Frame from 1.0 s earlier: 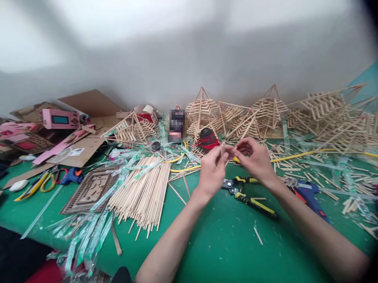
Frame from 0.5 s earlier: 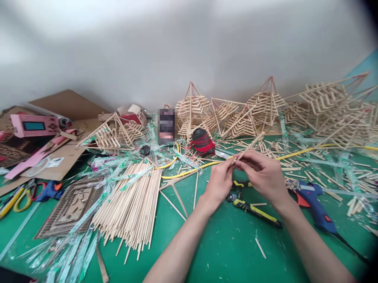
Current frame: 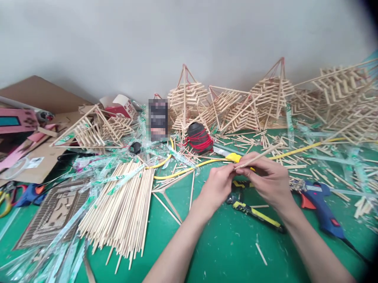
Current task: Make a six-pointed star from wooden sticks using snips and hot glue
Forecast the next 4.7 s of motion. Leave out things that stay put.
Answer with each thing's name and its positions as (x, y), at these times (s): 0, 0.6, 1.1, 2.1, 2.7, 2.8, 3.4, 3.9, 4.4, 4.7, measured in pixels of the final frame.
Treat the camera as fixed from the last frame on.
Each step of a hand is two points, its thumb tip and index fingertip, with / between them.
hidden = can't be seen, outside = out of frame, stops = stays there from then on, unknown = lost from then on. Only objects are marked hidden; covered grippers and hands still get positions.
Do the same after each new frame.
yellow and black snips: (247, 204) (247, 204) (247, 204) (240, 198) (288, 170) (289, 173) (285, 187) (297, 181) (265, 172) (261, 170)
wooden sticks held together: (253, 158) (252, 159) (243, 159) (231, 150) (204, 147) (218, 145) (234, 149) (239, 152) (246, 156) (247, 155)
left hand: (236, 172)/(244, 177) (234, 174)/(244, 178) (232, 172)/(242, 176) (227, 166)/(235, 166) (215, 163)/(223, 157) (224, 164)/(230, 162) (232, 168)/(237, 165) (231, 170)/(237, 169) (232, 173)/(239, 171) (232, 174)/(239, 173)
right hand: (236, 168)/(235, 169) (235, 170)/(236, 166) (233, 170)/(233, 168) (243, 208)/(250, 212) (277, 188)/(289, 194) (271, 186)/(284, 195) (262, 206)/(260, 201) (301, 200)/(303, 164) (284, 191)/(274, 157) (283, 190)/(270, 156)

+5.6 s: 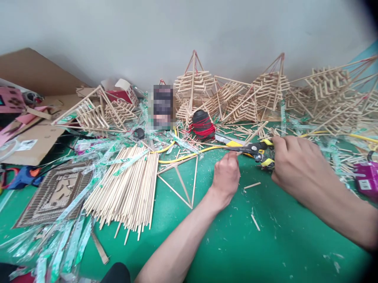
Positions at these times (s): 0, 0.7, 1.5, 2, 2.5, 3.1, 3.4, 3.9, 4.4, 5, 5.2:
yellow and black snips: (259, 152) (313, 129) (253, 142) (251, 136) (258, 143) (257, 144) (258, 144) (271, 148) (258, 147) (231, 156) (231, 156)
wooden sticks held together: (247, 142) (259, 129) (243, 135) (242, 133) (247, 130) (252, 138) (253, 138) (274, 142) (242, 125) (233, 165) (238, 169)
left hand: (232, 158)/(238, 155) (223, 149)/(231, 146) (267, 154)/(250, 148) (264, 148)/(248, 144) (219, 135)/(228, 130) (226, 136)/(230, 137) (229, 133)/(232, 136) (251, 133)/(252, 140) (255, 132)/(249, 134) (247, 167)/(248, 171) (247, 170)/(247, 174)
right hand: (278, 158)/(273, 142) (296, 151)/(290, 146) (247, 167)/(239, 161) (240, 163)/(236, 162) (240, 166)/(236, 163) (239, 169)/(235, 163) (237, 167)/(235, 161) (241, 158)/(244, 159) (241, 158)/(241, 149) (239, 176)/(226, 154) (239, 175)/(232, 157)

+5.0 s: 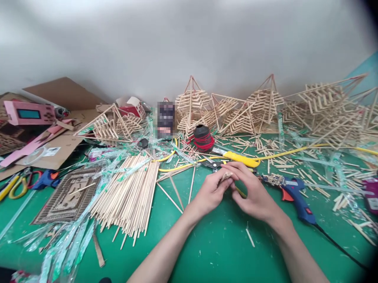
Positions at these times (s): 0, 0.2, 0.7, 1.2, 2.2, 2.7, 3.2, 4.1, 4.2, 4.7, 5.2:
wooden sticks held together: (226, 176) (230, 178) (229, 182) (229, 185) (224, 187) (224, 184) (235, 175) (233, 173) (233, 174) (235, 174) (268, 161)
long wooden stick: hidden hidden hidden hidden (150, 164) (135, 71) (238, 147) (237, 168) (237, 168) (233, 162) (214, 155)
left hand: (237, 178)/(240, 182) (237, 181)/(240, 185) (234, 185)/(237, 193) (229, 192)/(237, 186) (152, 169)/(151, 172) (124, 145)/(109, 142) (228, 178)/(234, 175) (231, 184)/(235, 185) (232, 185)/(235, 187) (233, 182)/(232, 185) (223, 170)/(220, 175)
right hand: (233, 187)/(220, 165) (230, 186)/(223, 168) (226, 184)/(223, 180) (228, 186)/(224, 184) (228, 184)/(224, 183) (227, 181)/(224, 181) (237, 176)/(234, 174) (229, 182)/(228, 179) (230, 183)/(229, 179) (241, 173)/(240, 172) (265, 167)/(261, 160)

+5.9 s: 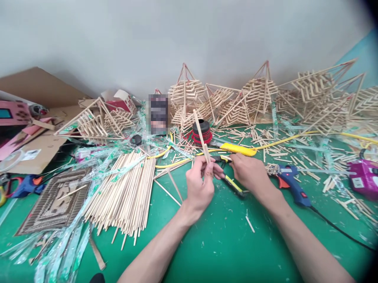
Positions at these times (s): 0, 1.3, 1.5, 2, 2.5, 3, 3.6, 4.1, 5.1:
yellow and black snips: (227, 173) (227, 173) (227, 173) (227, 173) (227, 173) (227, 173) (220, 185) (265, 165) (281, 178)
blue hot glue gun: (291, 181) (288, 181) (289, 180) (306, 185) (325, 190) (305, 185) (310, 183) stops
long wooden stick: (202, 140) (208, 138) (209, 137) (207, 136) (210, 140) (182, 152) (207, 146) (219, 148) (248, 169)
left hand: (215, 161)/(215, 164) (218, 164)/(219, 164) (218, 163)/(219, 163) (216, 163)/(216, 163) (218, 165)/(221, 165) (204, 167)/(208, 166) (216, 166)/(218, 157) (226, 166)/(229, 164) (245, 182)/(251, 182)
right hand: (232, 164)/(231, 162) (287, 193)/(299, 181) (295, 195)/(294, 188) unknown

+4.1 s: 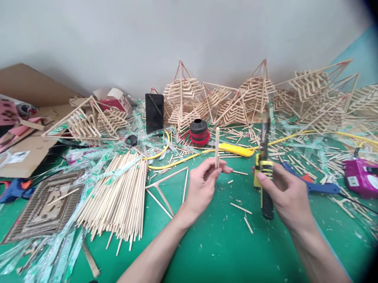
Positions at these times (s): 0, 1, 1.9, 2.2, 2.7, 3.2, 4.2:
yellow and black snips: (264, 167) (280, 180) (277, 188) (275, 189) (272, 190) (276, 185) (269, 194)
long wooden stick: (217, 149) (246, 170) (249, 180) (255, 189) (255, 192) (252, 186) (263, 194)
left hand: (224, 168)/(227, 165) (243, 184)/(249, 184) (249, 191)/(251, 201) (251, 196)/(249, 206) (252, 203)/(245, 204) (251, 205)/(248, 207) (252, 206)/(247, 212)
right hand: (256, 172)/(256, 163) (261, 187)/(255, 171) (298, 196)/(273, 171) (296, 197)/(270, 171) (297, 200)/(269, 172) (295, 188)/(272, 167) (294, 195)/(266, 174)

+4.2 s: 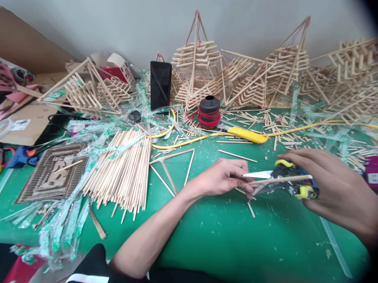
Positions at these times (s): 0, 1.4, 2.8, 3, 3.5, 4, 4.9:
yellow and black snips: (289, 180) (280, 189) (284, 174) (292, 168) (274, 168) (278, 168) (269, 164)
long wooden stick: (278, 180) (281, 188) (286, 167) (301, 151) (264, 159) (270, 158) (269, 144)
left hand: (262, 192)/(255, 197) (248, 189)/(254, 200) (243, 184)/(267, 179) (258, 177)/(277, 165) (273, 172)/(271, 163) (271, 171)/(281, 162) (255, 159)/(270, 164)
right hand: (307, 185)/(280, 160) (304, 198)/(276, 168) (288, 182)/(272, 161) (280, 178)/(267, 164) (259, 176)/(262, 180) (260, 183)/(268, 188) (250, 178)/(248, 170)

